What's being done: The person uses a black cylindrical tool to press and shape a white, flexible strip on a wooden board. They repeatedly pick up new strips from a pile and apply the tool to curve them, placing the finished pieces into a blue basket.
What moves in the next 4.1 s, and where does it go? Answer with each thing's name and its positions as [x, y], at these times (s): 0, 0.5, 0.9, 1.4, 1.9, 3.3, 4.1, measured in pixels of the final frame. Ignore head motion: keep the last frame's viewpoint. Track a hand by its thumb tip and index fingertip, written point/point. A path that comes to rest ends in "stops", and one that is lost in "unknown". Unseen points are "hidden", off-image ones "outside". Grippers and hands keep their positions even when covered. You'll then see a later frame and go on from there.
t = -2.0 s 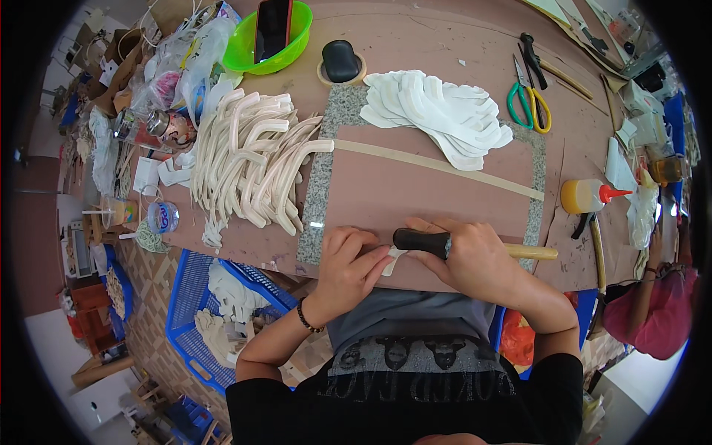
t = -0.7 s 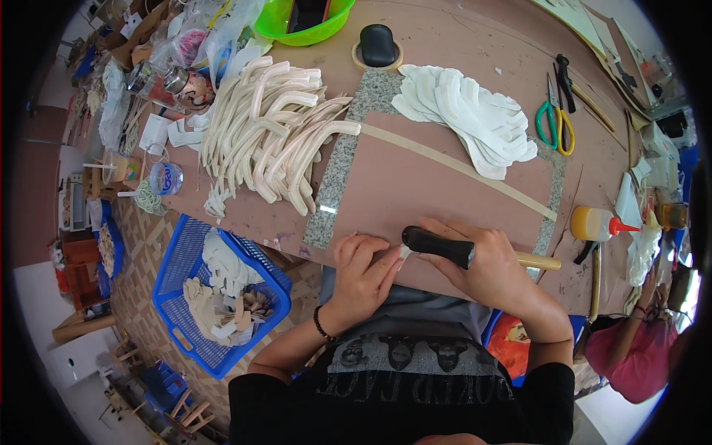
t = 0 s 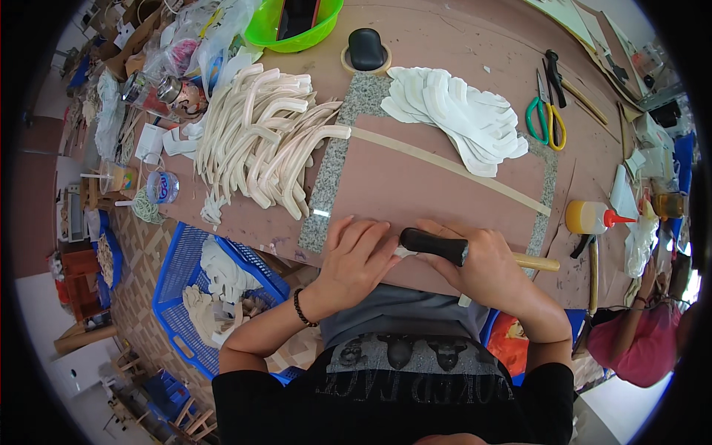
black-headed hammer with wooden handle: [447, 248] [446, 254] [443, 246] [435, 259] [438, 263] [515, 301] [524, 278]
curved white strip: [405, 253] [403, 255] [403, 255] [395, 259] [395, 263] [429, 256] [435, 251]
left hand: [393, 259]/[392, 244] [389, 266]/[396, 253] [383, 272]/[392, 260] [390, 277]/[390, 264] [393, 290]/[391, 270] [444, 305]/[459, 288] [431, 296]/[445, 283]
right hand: [429, 258]/[422, 223] [430, 259]/[421, 230] [428, 256]/[417, 228] [429, 266]/[405, 231] [427, 267]/[395, 233] [495, 303]/[501, 267] [494, 277]/[503, 249]

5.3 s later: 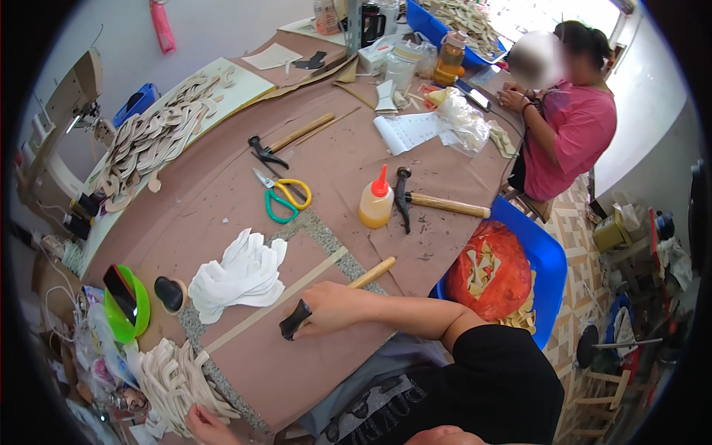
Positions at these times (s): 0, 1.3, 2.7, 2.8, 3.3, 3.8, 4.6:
black-headed hammer with wooden handle: [303, 315] [298, 319] [323, 315] [318, 311] [294, 282] [345, 298] [345, 322]
curved white strip: hidden hidden [259, 274] [259, 274] [224, 291] [277, 370] [281, 370]
left hand: [204, 400]/[198, 399] [178, 397]/[173, 395] [258, 285]/[250, 277] [257, 278]/[249, 276] [243, 304]/[230, 300] [327, 344]/[313, 345] [324, 357]/[317, 343]
right hand: [302, 336]/[297, 326] [296, 340]/[295, 329] [311, 335]/[301, 319] [307, 332]/[290, 313] [300, 313]/[278, 292] [332, 321]/[320, 301] [339, 338]/[309, 316]

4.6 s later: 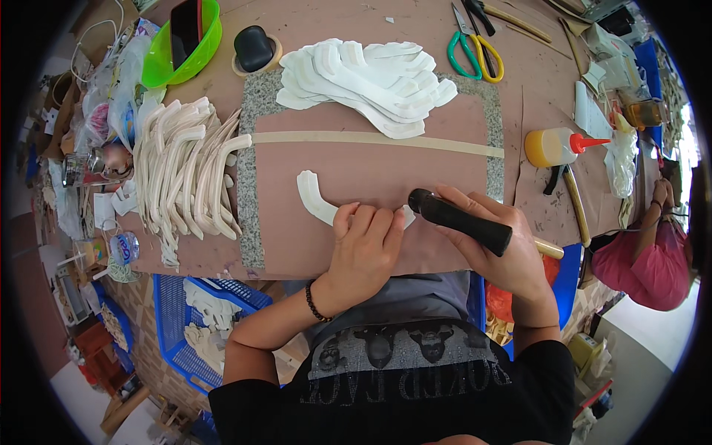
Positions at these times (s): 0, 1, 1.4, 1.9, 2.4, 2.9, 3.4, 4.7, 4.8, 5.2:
black-headed hammer with wooden handle: [472, 226] [444, 241] [476, 194] [486, 199] [485, 216] [471, 219] [454, 223] [441, 240] [432, 264] [427, 254]
curved white strip: [332, 215] [327, 214] [349, 227] [397, 213] [417, 202] [403, 208] [391, 214] [393, 223] [404, 206] [405, 202]
left hand: [391, 234]/[399, 214] [374, 242]/[384, 226] [407, 222]/[409, 210] [416, 211]/[416, 200] [400, 231]/[409, 202] [380, 243]/[389, 209] [363, 249]/[371, 222] [362, 260]/[372, 235] [360, 260]/[372, 237] [349, 261]/[362, 239]
right hand: [445, 234]/[439, 187] [438, 244]/[415, 195] [456, 212]/[448, 163] [458, 208]/[456, 161] [455, 212]/[457, 170] [454, 216]/[446, 167] [440, 231]/[423, 181] [433, 243]/[414, 194] [426, 257]/[401, 211] [423, 259]/[391, 216]

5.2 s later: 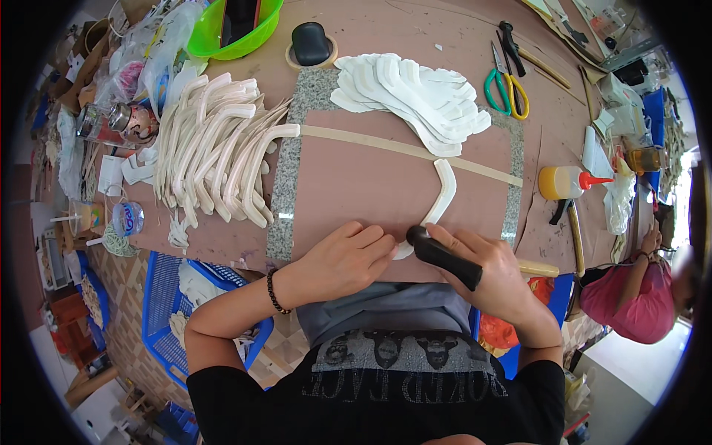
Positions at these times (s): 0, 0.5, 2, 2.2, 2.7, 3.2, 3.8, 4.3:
black-headed hammer with wooden handle: [454, 264] [446, 266] [497, 248] [497, 245] [492, 228] [488, 220] [478, 222] [467, 222]
curved white strip: [434, 216] [432, 219] [406, 243] [359, 256] [384, 246] stops
left hand: [373, 265]/[389, 246] [362, 262]/[376, 244] [414, 215]/[427, 195] [417, 214]/[437, 204] [419, 214]/[434, 208] [418, 221]/[429, 213] [402, 225]/[421, 212] [403, 218]/[410, 210]
right hand: [447, 269]/[428, 224] [429, 271]/[415, 229] [472, 258]/[474, 225] [476, 253]/[479, 217] [475, 241]/[475, 204] [480, 231]/[477, 192] [470, 234]/[467, 196] [463, 227]/[457, 187]

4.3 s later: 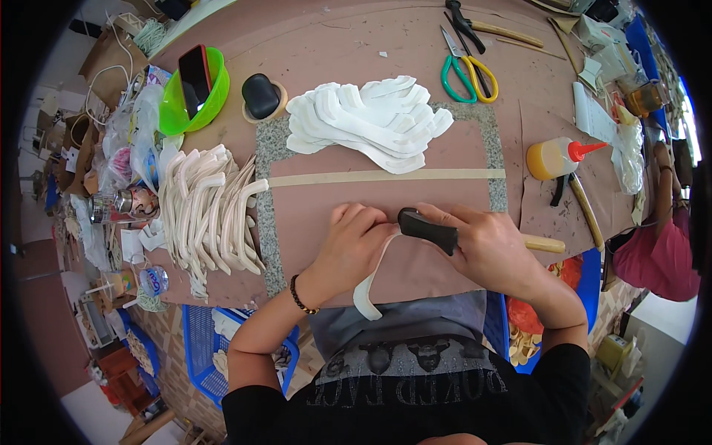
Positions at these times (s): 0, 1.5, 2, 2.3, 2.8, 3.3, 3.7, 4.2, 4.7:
black-headed hammer with wooden handle: [441, 235] [429, 234] [421, 230] [433, 230] [434, 233] [436, 236] [422, 230] [410, 231] [387, 253]
curved white strip: [370, 274] [367, 306] [386, 242] [389, 239] [405, 239] [388, 238] [379, 241] [362, 252] [348, 263]
left hand: [385, 240]/[388, 232] [380, 252]/[383, 236] [382, 254]/[382, 241] [382, 248]/[384, 236] [374, 257]/[389, 232] [373, 263]/[382, 238] [364, 270]/[369, 246] [352, 279]/[355, 254] [348, 278]/[348, 265]
right hand: [440, 240]/[421, 203] [420, 243]/[406, 207] [419, 240]/[403, 207] [434, 236]/[415, 201] [436, 239]/[419, 205] [426, 241]/[407, 210] [422, 239]/[398, 208] [415, 246]/[381, 219] [388, 257]/[355, 231]

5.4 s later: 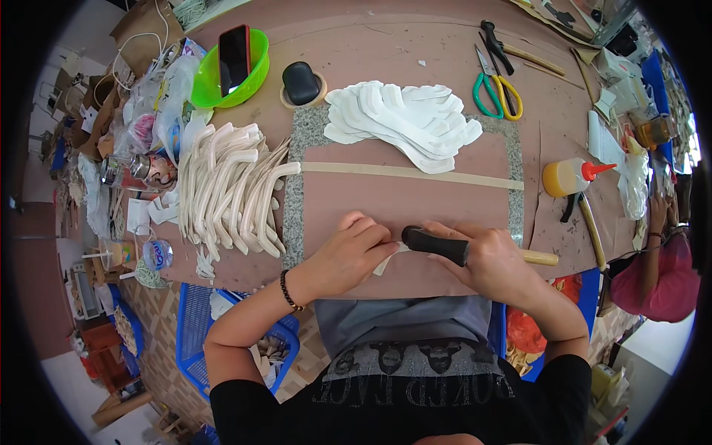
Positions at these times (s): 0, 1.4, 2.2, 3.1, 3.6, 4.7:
black-headed hammer with wooden handle: [448, 248] [425, 249] [424, 244] [442, 244] [429, 249] [446, 234]
curved white strip: [396, 249] [386, 257] [388, 254] [406, 254] [404, 255] [419, 256]
left hand: [381, 260]/[394, 247] [377, 263]/[379, 247] [380, 272]/[380, 254] [381, 274]/[387, 256] [382, 282]/[380, 262] [398, 280]/[392, 266]
right hand: [453, 256]/[429, 219] [422, 257]/[407, 226] [422, 255]/[403, 226] [436, 260]/[408, 223] [439, 257]/[400, 224] [433, 252]/[425, 221]

